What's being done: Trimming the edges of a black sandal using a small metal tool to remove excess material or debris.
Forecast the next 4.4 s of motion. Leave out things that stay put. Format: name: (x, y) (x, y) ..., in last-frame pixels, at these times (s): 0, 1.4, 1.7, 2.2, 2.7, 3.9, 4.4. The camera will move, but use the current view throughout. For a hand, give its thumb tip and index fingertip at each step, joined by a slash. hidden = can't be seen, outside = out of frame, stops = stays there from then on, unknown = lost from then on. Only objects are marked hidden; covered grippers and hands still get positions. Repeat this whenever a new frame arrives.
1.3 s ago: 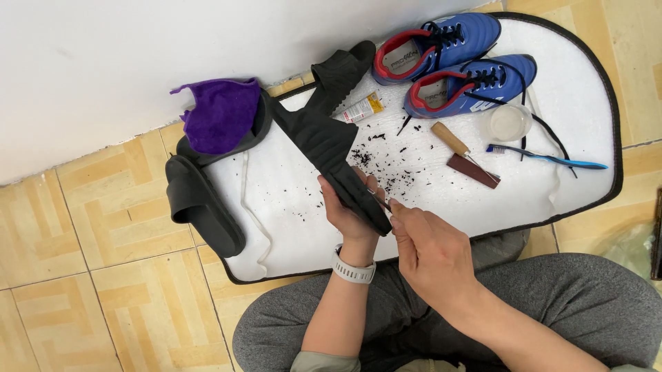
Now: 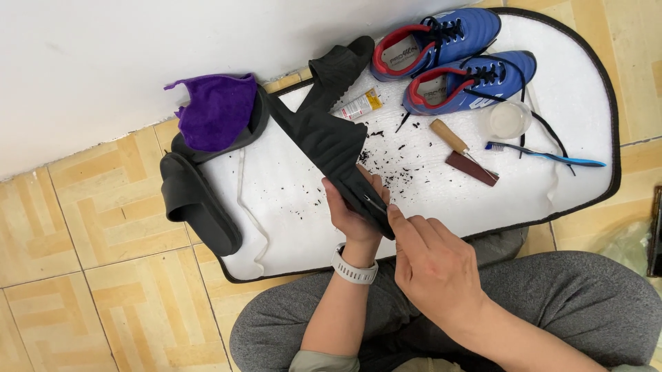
black slide sandal: (329, 157) (303, 158) (302, 159) (291, 158) (293, 161) (304, 158) (306, 155)
carving tool with dark blade and pale wooden handle: (380, 207) (378, 218) (378, 218) (373, 226) (366, 227) (372, 220) (377, 220)
left hand: (326, 180)/(361, 189) (302, 182)/(340, 189) (302, 184)/(338, 189) (291, 179)/(323, 183) (291, 182)/(328, 189) (300, 177)/(332, 185) (300, 178)/(333, 180)
right hand: (410, 230)/(393, 208) (399, 237)/(387, 225) (406, 235)/(390, 216) (406, 241)/(385, 223) (385, 231)/(380, 228) (391, 226)/(383, 220) (400, 228)/(389, 218)

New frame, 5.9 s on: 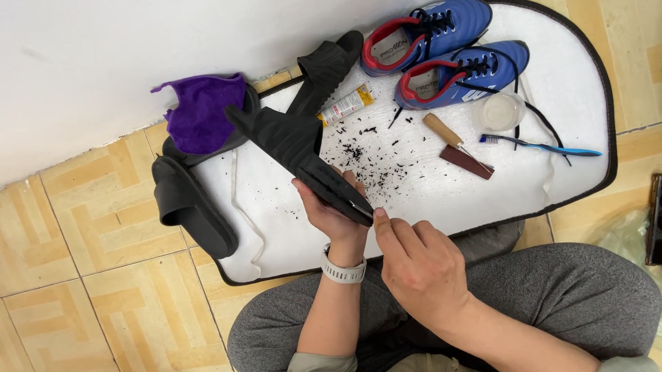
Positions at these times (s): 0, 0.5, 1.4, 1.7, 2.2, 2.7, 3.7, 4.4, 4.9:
black slide sandal: (298, 157) (309, 155) (307, 154) (300, 155) (301, 146) (301, 154) (289, 153) (284, 167) (253, 169)
carving tool with dark blade and pale wooden handle: (367, 213) (374, 209) (380, 218) (375, 216) (392, 228) (405, 200) (421, 157) (429, 163) (429, 163)
awl with silver needle and wooden handle: (456, 142) (456, 142) (456, 142) (456, 142) (456, 142) (456, 142) (456, 142) (452, 130) (369, 247)
left hand: (295, 182)/(333, 179) (305, 182)/(345, 179) (299, 176)/(335, 179) (296, 178)/(333, 176) (294, 167)/(327, 181) (289, 174)/(319, 179) (283, 168)/(318, 179) (275, 187)/(311, 196) (242, 188)/(287, 206)
right hand: (388, 223)/(379, 214) (398, 219)/(386, 207) (399, 228)/(391, 218) (399, 224)/(385, 213) (421, 241)/(422, 242) (415, 207)/(401, 205) (425, 176)/(426, 161) (453, 135)/(460, 125) (435, 255)/(388, 250)

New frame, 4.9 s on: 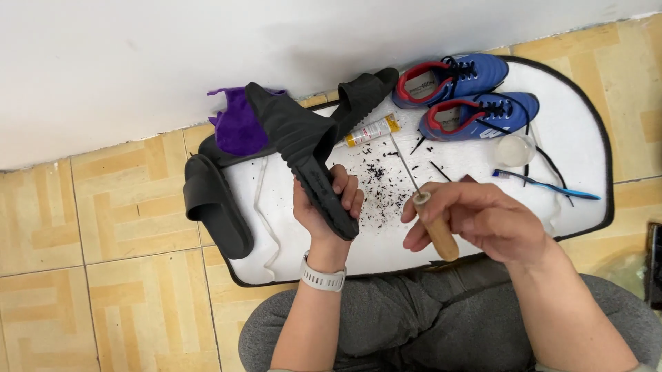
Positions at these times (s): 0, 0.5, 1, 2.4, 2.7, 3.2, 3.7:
black slide sandal: (303, 155) (294, 151) (298, 150) (308, 151) (311, 151) (316, 151) (316, 151)
awl with silver needle and wooden handle: (423, 202) (367, 211) (374, 219) (377, 222) (376, 218) (378, 221) (379, 223)
left hand: (290, 171)/(326, 192) (294, 172)/(323, 182) (297, 171)/(327, 184) (303, 171)/(335, 179) (307, 171)/(338, 183) (312, 173)/(343, 187) (311, 172)/(344, 187)
right hand: (464, 230)/(427, 219) (384, 245)/(361, 206) (382, 247)/(358, 210) (383, 245)/(364, 210) (383, 244)/(366, 206) (383, 246)/(372, 206) (387, 252)/(379, 209)

